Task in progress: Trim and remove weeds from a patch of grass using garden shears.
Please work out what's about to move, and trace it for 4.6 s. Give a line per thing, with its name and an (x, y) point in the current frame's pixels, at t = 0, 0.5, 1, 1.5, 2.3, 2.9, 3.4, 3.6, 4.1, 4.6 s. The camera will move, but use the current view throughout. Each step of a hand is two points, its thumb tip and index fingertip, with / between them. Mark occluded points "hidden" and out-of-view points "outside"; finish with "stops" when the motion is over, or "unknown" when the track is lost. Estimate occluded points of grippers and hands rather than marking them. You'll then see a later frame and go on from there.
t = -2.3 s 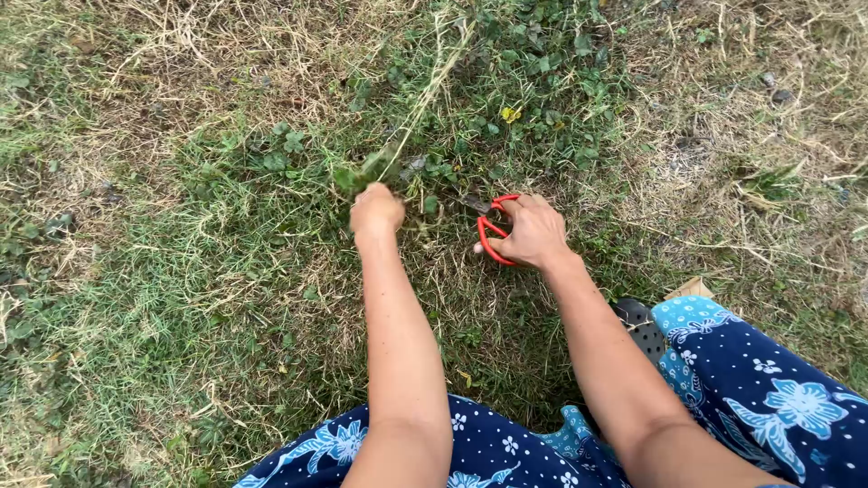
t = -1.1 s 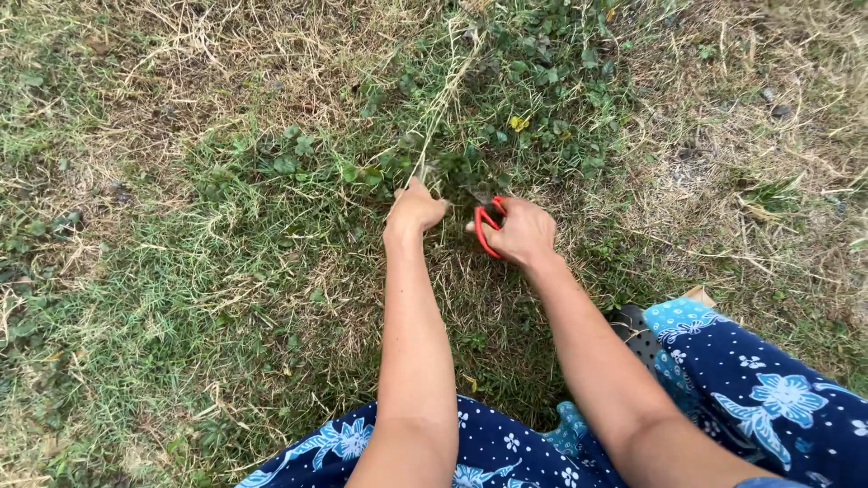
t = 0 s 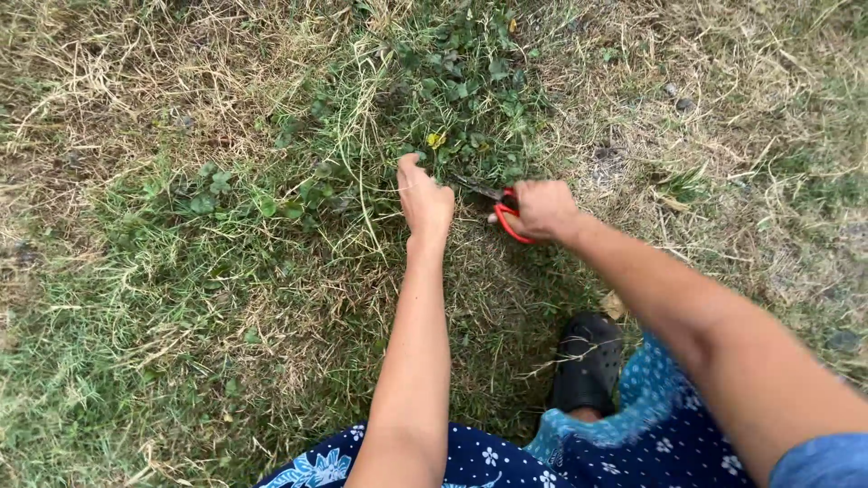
red-handled garden shears: (502, 205) (496, 196) (555, 225) (565, 215) (520, 208) (521, 198) (528, 202) (513, 206) (511, 212) (515, 214)
left hand: (438, 193)/(413, 157) (460, 196)/(435, 186) (488, 215)/(468, 159) (480, 184)/(488, 171) (479, 180)/(485, 171) (460, 177)/(465, 169) (488, 210)/(478, 157) (473, 194)/(481, 186) (484, 190)/(489, 181) (481, 189)/(478, 182)
right hand: (493, 216)/(531, 204) (492, 210)/(525, 180) (544, 233)/(570, 202) (554, 225)/(584, 193) (518, 207)/(535, 184) (513, 213)/(539, 183) (518, 225)/(550, 175) (508, 209)/(531, 182) (505, 220)/(533, 189) (511, 217)/(537, 198)

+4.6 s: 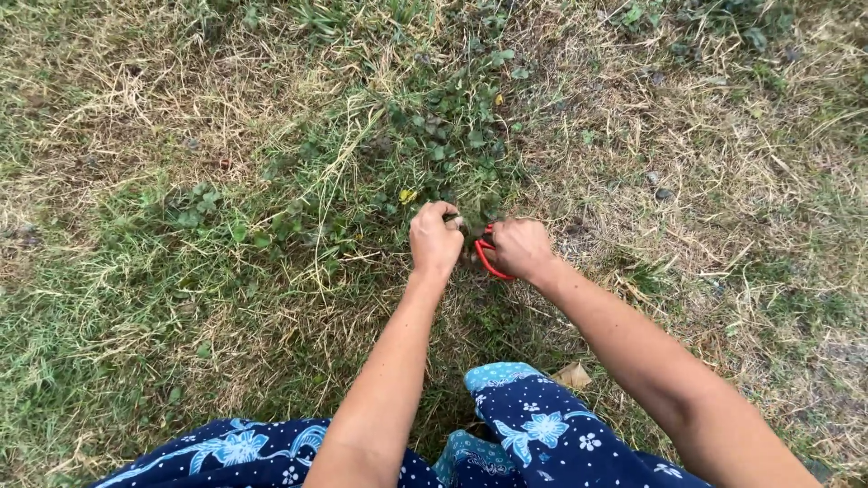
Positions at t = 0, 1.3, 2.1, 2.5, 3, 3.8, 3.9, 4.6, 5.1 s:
red-handled garden shears: (486, 249) (507, 238) (509, 234) (517, 236) (532, 238) (469, 236) (470, 242) (535, 246) (519, 241)
left hand: (454, 220)/(452, 213) (476, 212)/(478, 206) (462, 224)/(465, 220) (440, 231)/(444, 218) (431, 212)/(433, 187) (448, 208)/(436, 208) (448, 209)/(437, 203) (493, 241)/(480, 187) (496, 204)/(501, 199)
right hand: (481, 252)/(508, 238) (492, 243)/(522, 218) (497, 203)/(498, 252) (496, 235)/(524, 258) (518, 246)/(557, 237) (472, 227)/(486, 215) (477, 232)/(485, 228) (513, 251)/(561, 237) (517, 239)/(545, 233)

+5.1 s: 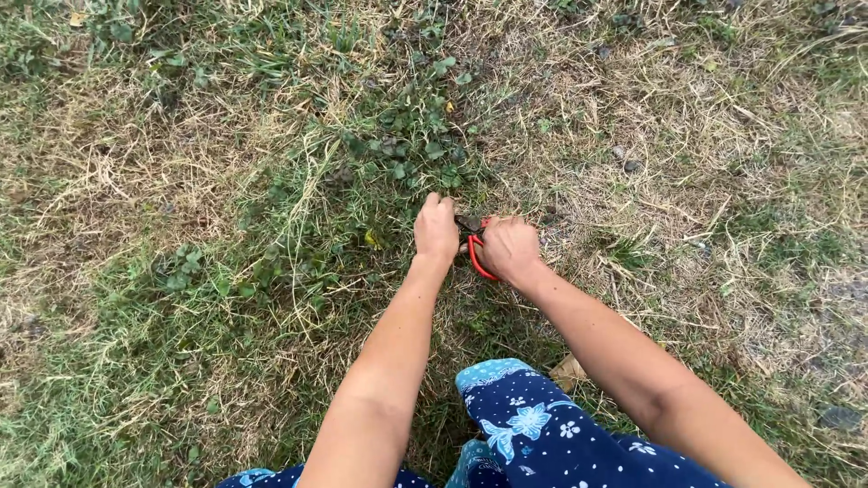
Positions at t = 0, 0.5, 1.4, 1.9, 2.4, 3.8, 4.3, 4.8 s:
red-handled garden shears: (476, 244) (471, 242) (473, 229) (467, 213) (478, 226) (468, 237) (480, 234) (485, 237)
left hand: (445, 213)/(450, 206) (446, 220)/(448, 211) (432, 219)/(432, 216) (434, 218)/(432, 214) (402, 240)/(399, 208) (374, 252)/(374, 235) (438, 255)/(412, 234) (416, 232)/(406, 209)
right hand: (473, 242)/(501, 231) (472, 236)/(495, 229) (460, 229)/(494, 225) (460, 221)/(485, 202) (469, 237)/(498, 232) (467, 233)/(488, 234) (464, 246)/(502, 217) (470, 252)/(503, 214)

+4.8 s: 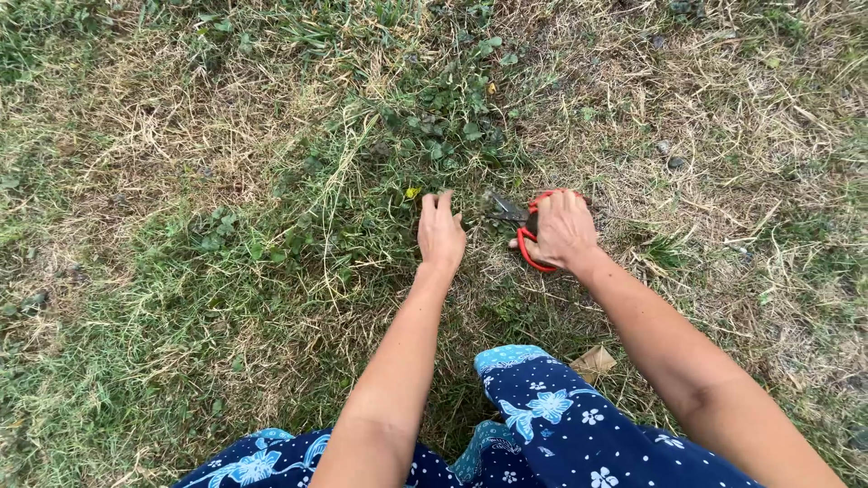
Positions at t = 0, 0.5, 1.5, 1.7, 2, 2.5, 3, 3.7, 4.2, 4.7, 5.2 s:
red-handled garden shears: (525, 228) (506, 226) (496, 223) (492, 219) (494, 221) (499, 209) (482, 215) (483, 223) (473, 220) (487, 211) (464, 224)
left hand: (455, 216)/(447, 192) (453, 208)/(450, 198) (444, 223)/(436, 208) (445, 227)/(423, 206) (454, 225)/(435, 186) (435, 208)/(430, 207) (438, 211)/(433, 208) (431, 216)/(425, 214) (420, 231)/(411, 226) (412, 229)/(404, 225) (413, 229)/(410, 223)
right hand: (508, 241)/(546, 207) (502, 230)/(532, 227) (477, 235)/(524, 221) (475, 229)/(520, 224) (474, 223)/(515, 221) (495, 215)/(521, 195) (480, 216)/(507, 209) (476, 239)/(505, 221) (461, 244)/(493, 198) (473, 236)/(512, 188) (456, 243)/(489, 214)

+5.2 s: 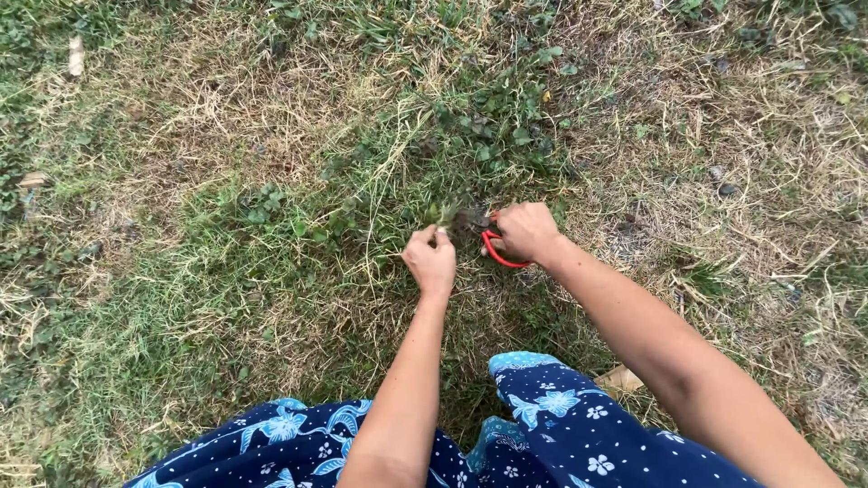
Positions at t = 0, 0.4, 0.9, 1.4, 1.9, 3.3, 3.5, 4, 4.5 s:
red-handled garden shears: (490, 235) (506, 238) (547, 240) (510, 257) (538, 240) (510, 202) (490, 211) (466, 220) (443, 208)
left hand: (439, 234)/(436, 228) (431, 241)/(409, 205) (491, 257)/(480, 237) (483, 230)/(477, 225) (464, 228)/(460, 189) (434, 242)/(433, 242) (420, 237)/(412, 227) (411, 238)/(384, 185) (383, 205)/(376, 202)
right hand: (480, 253)/(514, 228) (491, 252)/(536, 225) (535, 251)/(566, 225) (501, 278)/(533, 242) (521, 251)/(554, 227) (494, 213)/(540, 195) (477, 227)/(517, 199) (451, 231)/(492, 207) (440, 225)/(469, 191)

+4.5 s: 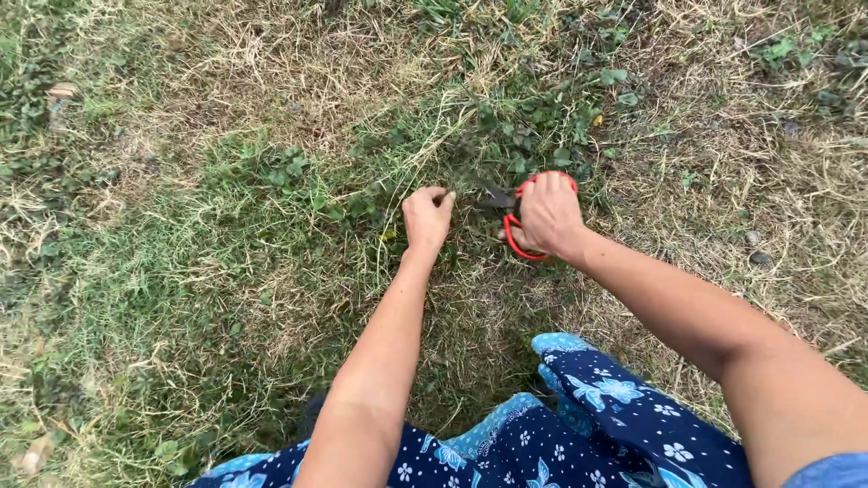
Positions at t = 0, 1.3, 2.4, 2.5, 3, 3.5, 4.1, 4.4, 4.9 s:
red-handled garden shears: (513, 211) (543, 206) (512, 215) (520, 218) (522, 216) (510, 212) (510, 217) (497, 212) (534, 215)
left hand: (451, 195)/(443, 191) (440, 209)/(432, 160) (462, 191)/(456, 190) (455, 184)/(449, 182) (465, 216)/(453, 193) (456, 195)/(441, 190) (453, 192)/(436, 177) (457, 198)/(433, 186) (475, 243)/(464, 217)
right hand: (506, 228)/(544, 200) (528, 215)/(570, 196) (500, 229)/(536, 217) (503, 231)/(540, 222) (511, 229)/(549, 206) (500, 224)/(541, 202) (495, 227)/(538, 206) (484, 225)/(515, 211) (523, 222)/(556, 199)

